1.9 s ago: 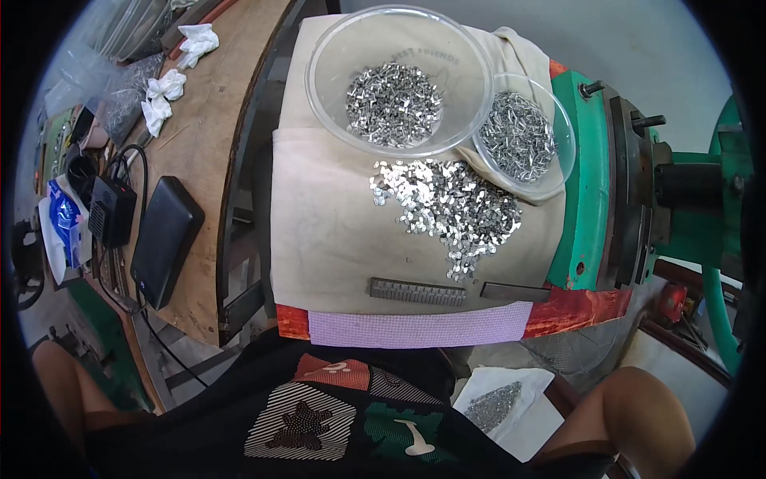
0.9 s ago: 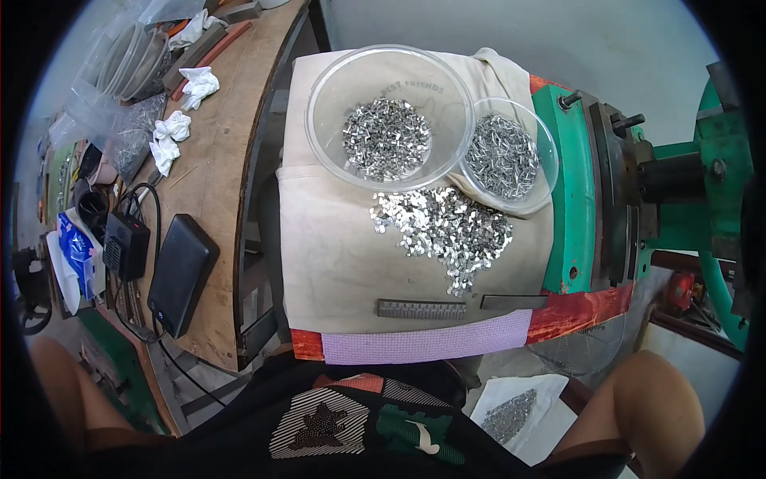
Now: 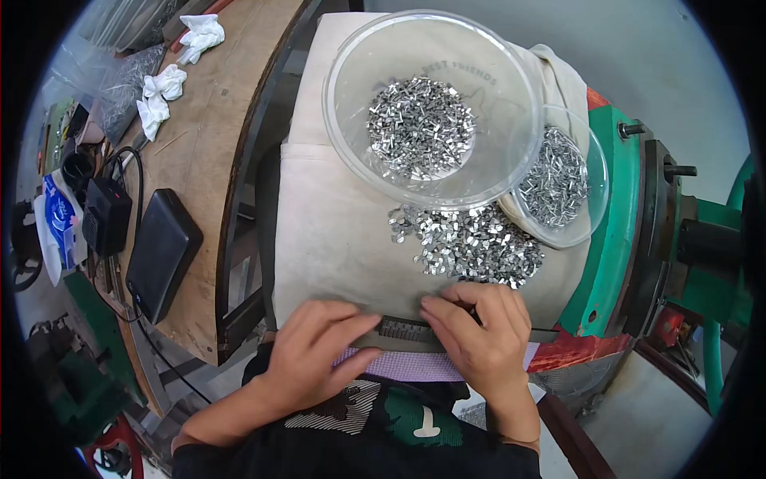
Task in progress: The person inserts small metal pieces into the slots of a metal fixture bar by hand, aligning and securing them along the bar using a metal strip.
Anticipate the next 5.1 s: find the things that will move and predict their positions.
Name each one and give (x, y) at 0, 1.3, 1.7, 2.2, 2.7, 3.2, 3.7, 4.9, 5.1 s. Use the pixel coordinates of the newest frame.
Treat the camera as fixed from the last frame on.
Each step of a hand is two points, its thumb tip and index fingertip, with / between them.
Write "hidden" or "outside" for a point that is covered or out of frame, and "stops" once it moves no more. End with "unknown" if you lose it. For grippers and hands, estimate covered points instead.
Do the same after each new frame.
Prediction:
left hand: (366, 354)/(368, 322) (394, 290)/(396, 272) (408, 273)/(411, 261) (387, 298)/(392, 278) (390, 294)/(400, 282) (396, 299)/(397, 289) (391, 338)/(391, 328) (396, 343)/(398, 320) (397, 343)/(397, 319)
right hand: (437, 317)/(436, 303) (451, 299)/(456, 286) (450, 295)/(455, 277) (442, 287)/(448, 279) (485, 228)/(497, 213) (444, 301)/(433, 285) (439, 292)/(442, 283) (449, 294)/(453, 284) (443, 310)/(448, 302)

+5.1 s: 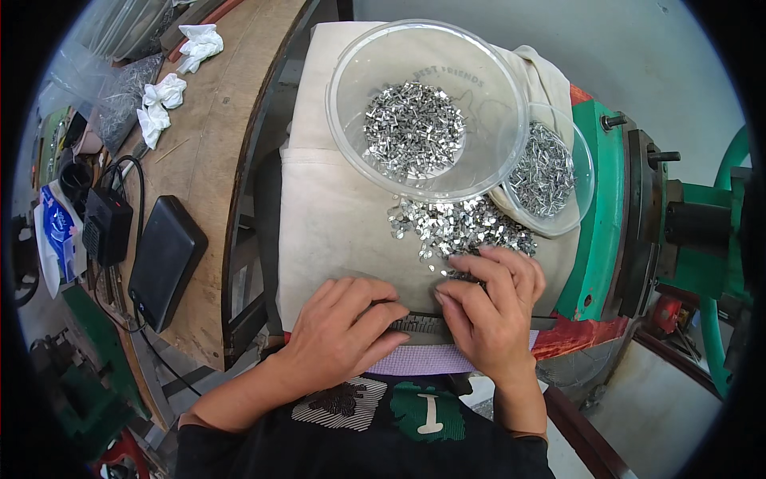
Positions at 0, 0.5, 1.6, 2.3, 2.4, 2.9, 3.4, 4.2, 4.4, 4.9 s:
left hand: (399, 340)/(398, 315) (405, 311)/(407, 292) (394, 286)/(396, 275) (383, 320)/(386, 311) (391, 331)/(395, 323) (405, 332)/(403, 321) (398, 337)/(397, 321) (415, 336)/(415, 323) (411, 336)/(410, 310) (405, 333)/(404, 311)
right hand: (442, 304)/(446, 295) (448, 306)/(451, 293) (447, 317)/(452, 306) (431, 274)/(433, 267) (431, 277)/(431, 268) (453, 327)/(464, 323) (449, 338)/(460, 334) (440, 275)/(443, 264) (436, 269)/(435, 258) (451, 282)/(451, 269)

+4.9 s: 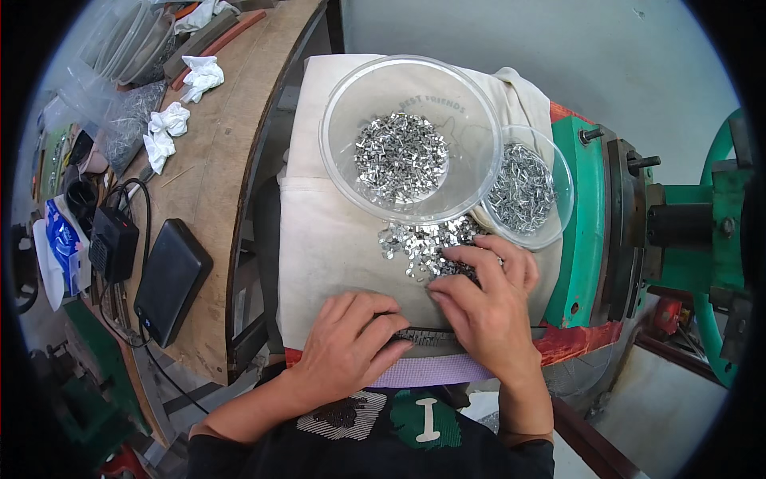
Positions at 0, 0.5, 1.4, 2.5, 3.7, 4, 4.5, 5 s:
left hand: (401, 347)/(398, 326) (394, 291)/(399, 277) (414, 350)/(416, 339) (397, 353)/(395, 336) (388, 355)/(390, 333) (403, 354)/(409, 335) (397, 344)/(402, 335) (431, 345)/(424, 336)
right hand: (442, 298)/(441, 286) (431, 292)/(434, 281) (426, 292)/(428, 280) (447, 310)/(453, 304) (446, 326)/(451, 321) (438, 348)/(443, 343) (427, 306)/(435, 298) (487, 324)/(492, 322)

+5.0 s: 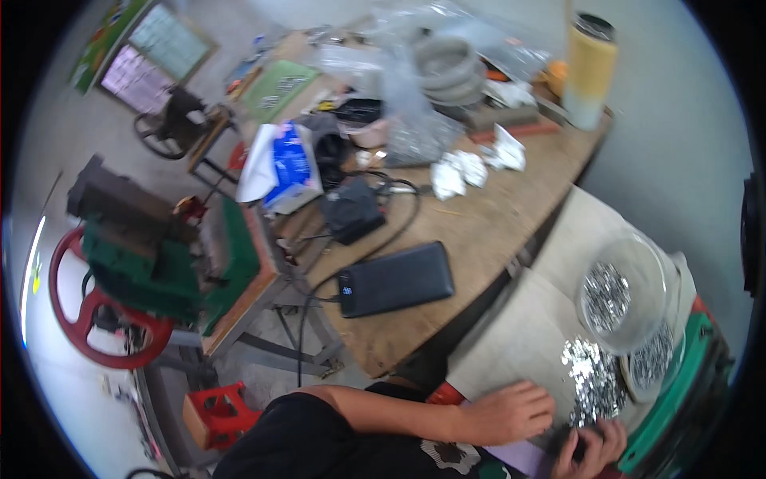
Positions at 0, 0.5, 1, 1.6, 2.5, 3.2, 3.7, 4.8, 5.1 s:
left hand: (534, 430)/(535, 421) (544, 425)/(543, 416) (514, 411)/(526, 399) (529, 386)/(539, 374) (501, 407)/(518, 393) (515, 418)/(530, 411) (531, 423)/(533, 415) (516, 422)/(528, 410) (511, 423)/(524, 407)
right hand: (579, 432)/(582, 432) (571, 430)/(575, 428) (549, 413)/(560, 414) (562, 394)/(569, 396) (543, 429)/(553, 428) (538, 427)/(549, 420) (561, 384)/(568, 377) (539, 435)/(550, 427) (537, 435)/(547, 426)

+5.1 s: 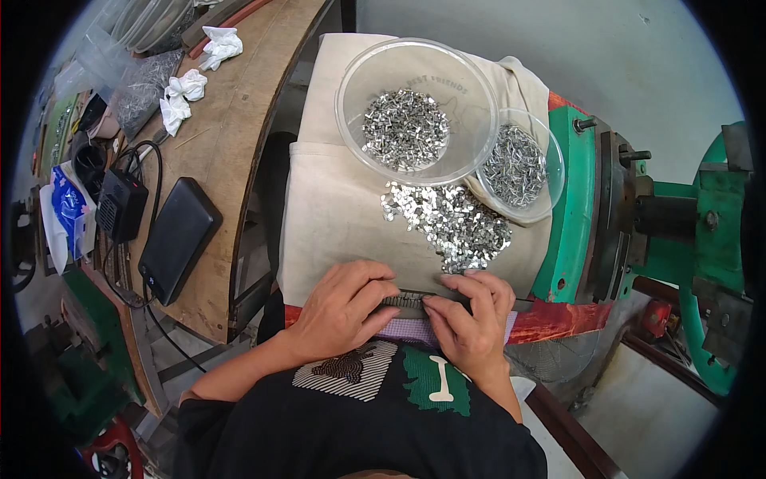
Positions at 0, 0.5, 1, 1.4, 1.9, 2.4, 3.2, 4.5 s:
slotted metal fixture bar: (409, 299) (414, 300) (401, 298) (393, 295) (396, 298) (384, 295) (393, 297) (395, 292)
left hand: (391, 314)/(390, 295) (398, 312)/(401, 300) (381, 309)/(384, 295) (362, 306)/(360, 293) (372, 305)/(371, 292) (362, 306)/(359, 291) (352, 305)/(353, 285) (369, 305)/(368, 283)
right hand: (431, 313)/(433, 301) (447, 314)/(451, 306) (441, 316)/(441, 306) (436, 317)/(434, 308) (428, 315)/(423, 305) (398, 307)/(395, 300) (437, 314)/(446, 300) (435, 308)/(439, 299)

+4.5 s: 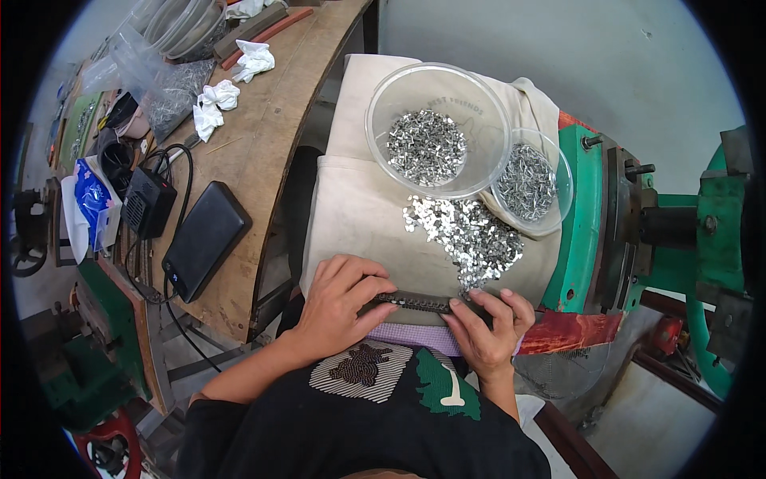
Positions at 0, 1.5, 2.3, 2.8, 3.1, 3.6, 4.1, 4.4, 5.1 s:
pinch of small metal pins: hidden hidden hidden (508, 164) (503, 163) (503, 160) (520, 164) (541, 171) (551, 177)
left hand: (387, 313)/(387, 291) (368, 270)/(373, 262) (370, 284)/(366, 277) (392, 303)/(389, 292) (389, 302)/(387, 289) (427, 305)/(429, 295) (429, 304)/(435, 299) (478, 267)/(481, 253) (545, 176)/(539, 171)
right hand: (450, 318)/(454, 308) (453, 309)/(455, 305) (515, 183)/(521, 163) (507, 173)/(510, 164) (503, 170)/(509, 163) (506, 167)/(512, 160) (520, 169)/(522, 169) (541, 169)/(539, 171) (556, 173)/(544, 174)

